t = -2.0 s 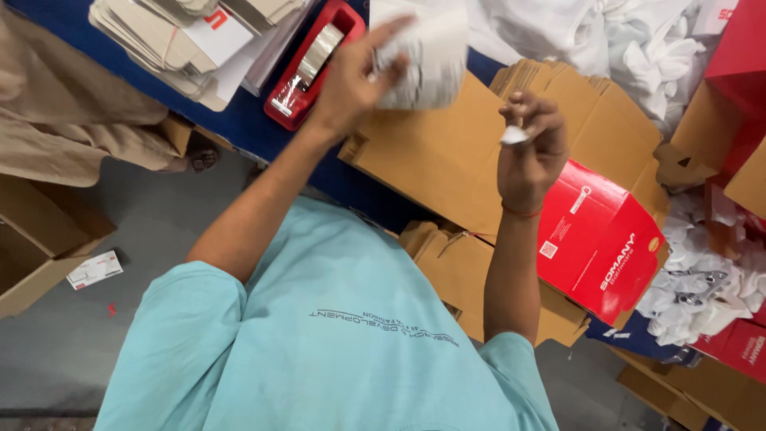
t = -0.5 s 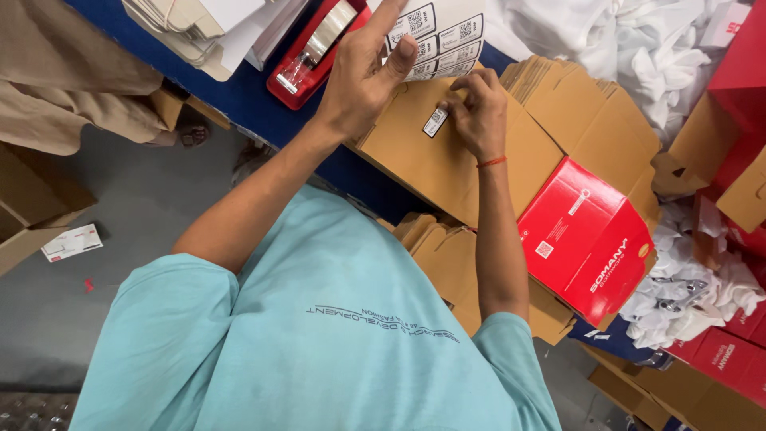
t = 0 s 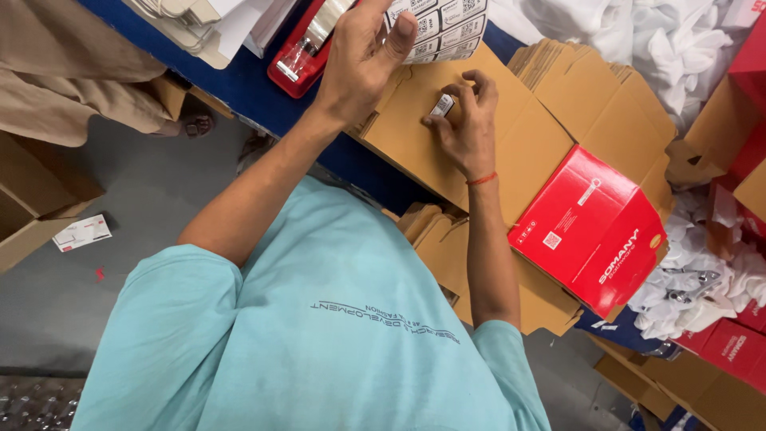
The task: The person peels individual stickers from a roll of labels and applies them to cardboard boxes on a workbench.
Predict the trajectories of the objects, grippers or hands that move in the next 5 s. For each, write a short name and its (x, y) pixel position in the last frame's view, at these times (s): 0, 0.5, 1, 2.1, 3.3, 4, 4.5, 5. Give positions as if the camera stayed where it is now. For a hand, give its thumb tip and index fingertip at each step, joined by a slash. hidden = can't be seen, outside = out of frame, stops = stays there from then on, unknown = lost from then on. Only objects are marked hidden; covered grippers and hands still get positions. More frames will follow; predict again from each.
roll of QR code labels: (440, 26) (442, 30) (441, 2) outside (498, 117) (460, 80) (480, 80) (449, 87)
small QR sticker: (440, 108) (442, 115) (442, 115) (452, 150) hidden hidden hidden hidden
flat red and brown carton: (461, 134) (461, 134) (476, 148) (462, 190) (589, 242) (580, 242) (597, 249) (597, 249)
left hand: (410, 22)/(418, 17) (410, 31)/(426, 5) (416, 28)/outside (467, 35)/outside (471, 190)/(503, 130) (439, 161)/(477, 114) (455, 107)/(477, 44) (439, 105)/(451, 66)
right hand: (427, 117)/(447, 91) (454, 97)/(472, 87) (379, 162)/(377, 132) (383, 197)/(377, 167) (504, 191)/(536, 154) (623, 179)/(625, 130) (576, 74)/(605, 28) (458, 97)/(467, 85)

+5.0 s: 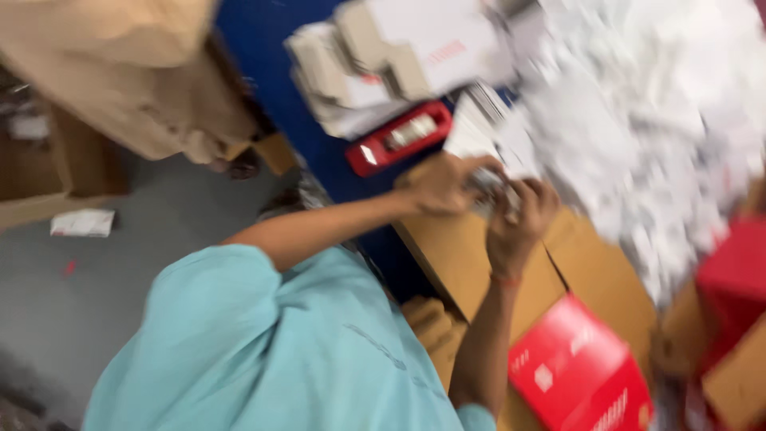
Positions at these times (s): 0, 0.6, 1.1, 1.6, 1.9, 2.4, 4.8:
roll of QR code labels: (497, 182) (491, 202) (500, 199) (506, 126) (508, 123) (506, 121) (487, 176)
small QR sticker: hidden hidden hidden (518, 200) (470, 196) (469, 191) hidden
left hand: (484, 193)/(502, 169) (489, 215)/(502, 192) (499, 215)/(512, 190) (487, 185)/(493, 112) (503, 151)/(494, 106) (497, 154)/(486, 106) (453, 215)/(487, 175)
right hand: (501, 191)/(511, 184) (505, 205)/(511, 200) (514, 210)/(516, 201) (531, 198)/(536, 194) (474, 193)/(486, 192) (475, 193)/(490, 170) (507, 289)/(531, 296)

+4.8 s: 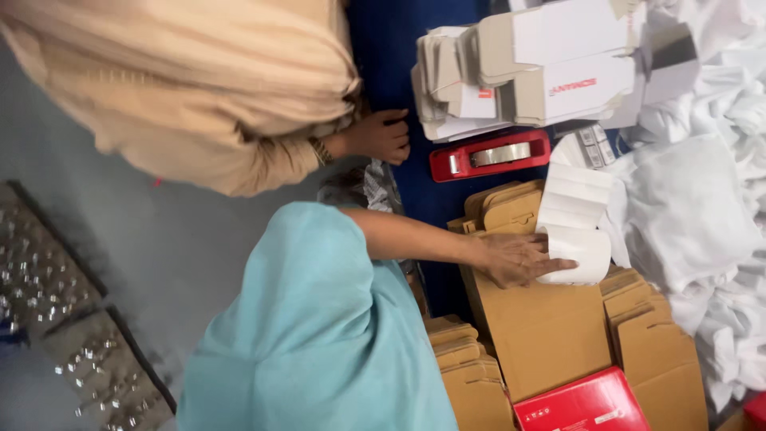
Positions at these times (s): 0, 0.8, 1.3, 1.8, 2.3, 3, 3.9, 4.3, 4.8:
roll of QR code labels: (574, 255) (602, 267) (579, 264) (576, 260) (573, 263) (599, 227) (597, 219) (595, 220) (593, 226)
small QR sticker: hidden hidden hidden hidden hidden (547, 289) (535, 268) stops
left hand: (525, 281)/(575, 255) (591, 266)/(613, 257) (574, 264)/(596, 260) (567, 263)/(593, 257) (561, 265)/(592, 253) (592, 244)/(595, 212) (582, 236)/(609, 190) (583, 236)/(594, 207) (584, 242)/(587, 216)
right hand: (557, 375)/(582, 392) (591, 281)/(620, 274) (589, 276)/(601, 275) (587, 276)/(596, 273) (583, 278)/(589, 276) (547, 288)/(555, 286) (538, 265)/(565, 255) (548, 267)/(560, 270) (552, 264)/(564, 270)

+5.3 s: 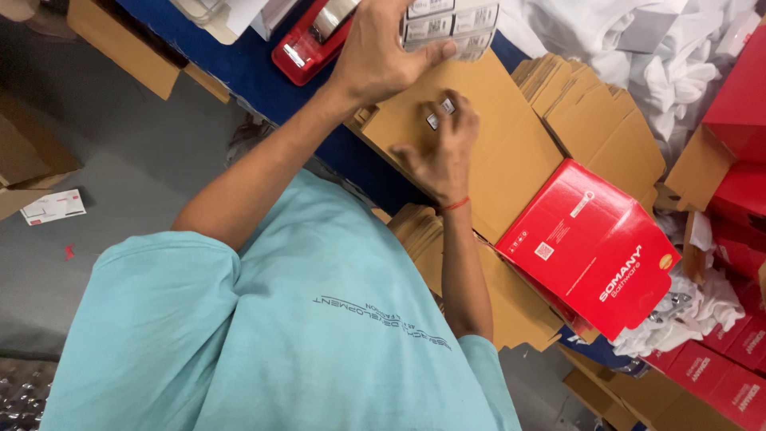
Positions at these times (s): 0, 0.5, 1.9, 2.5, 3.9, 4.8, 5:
roll of QR code labels: (452, 26) outside (484, 81) (480, 79) (467, 69) (452, 84) (449, 87)
small QR sticker: (439, 114) (471, 122) hidden hidden hidden hidden hidden
flat red and brown carton: (461, 144) (492, 141) (588, 258) stops
left hand: (452, 48)/(439, 18) outside (444, 139)/(488, 76) (441, 134)/(477, 67) (433, 125)/(469, 56) (452, 99)/(460, 76) (448, 98)/(455, 84)
right hand: (397, 141)/(434, 104) (390, 160)/(395, 127) outside (496, 424)/outside (529, 399)/(495, 378) (459, 103)/(471, 89) (458, 103)/(470, 98)

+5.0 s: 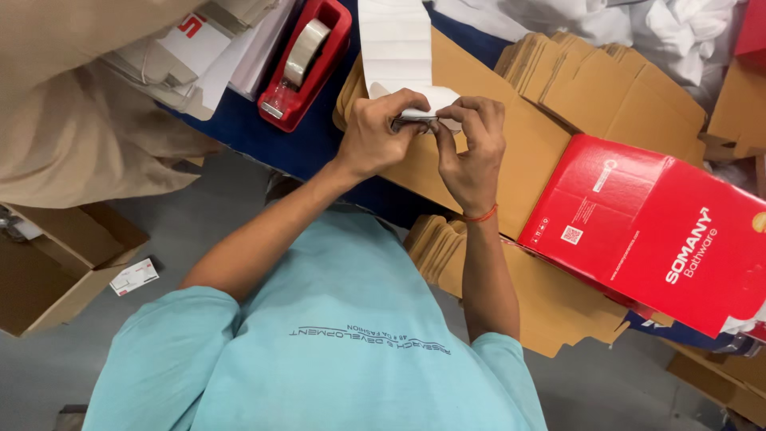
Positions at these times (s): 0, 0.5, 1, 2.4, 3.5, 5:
roll of QR code labels: (421, 110) (424, 110) (422, 113) (428, 101) (400, 43) hidden
small QR sticker: hidden hidden hidden hidden (432, 117) (488, 127)
flat red and brown carton: (469, 132) (469, 132) (469, 132) (469, 132) (469, 132) (488, 128)
left hand: (424, 121)/(425, 105) (419, 119)/(427, 106) (423, 120)/(428, 108) (430, 132)/(432, 97) (395, 72)/(352, 3) (379, 17)/outside
right hand: (436, 122)/(444, 114) (437, 127)/(444, 121) (439, 126)/(445, 118) (444, 116)/(448, 111) (444, 105)/(444, 98) (440, 192)/(440, 181)

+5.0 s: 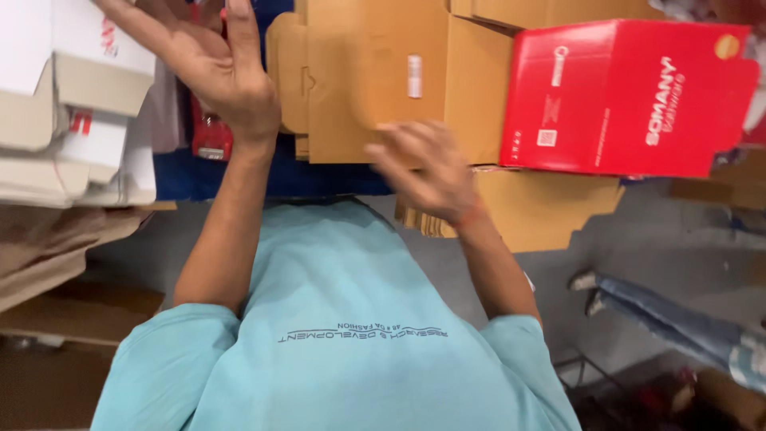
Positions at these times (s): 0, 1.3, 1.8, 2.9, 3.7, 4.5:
roll of QR code labels: hidden (392, 52) (395, 38) (393, 66) (390, 93) (391, 93)
flat red and brown carton: (413, 78) (617, 129) (648, 111) stops
left hand: (246, 8)/(124, 4) (392, 117)/(387, 54) (394, 111)/(390, 46) (398, 103)/(398, 63) (388, 100)/(398, 86) (393, 105)/(400, 86)
right hand: (395, 161)/(389, 152) (558, 148)/(601, 123) (490, 29)/outside (413, 90)/(424, 56) (410, 95)/(413, 92) (416, 96)/(419, 94)

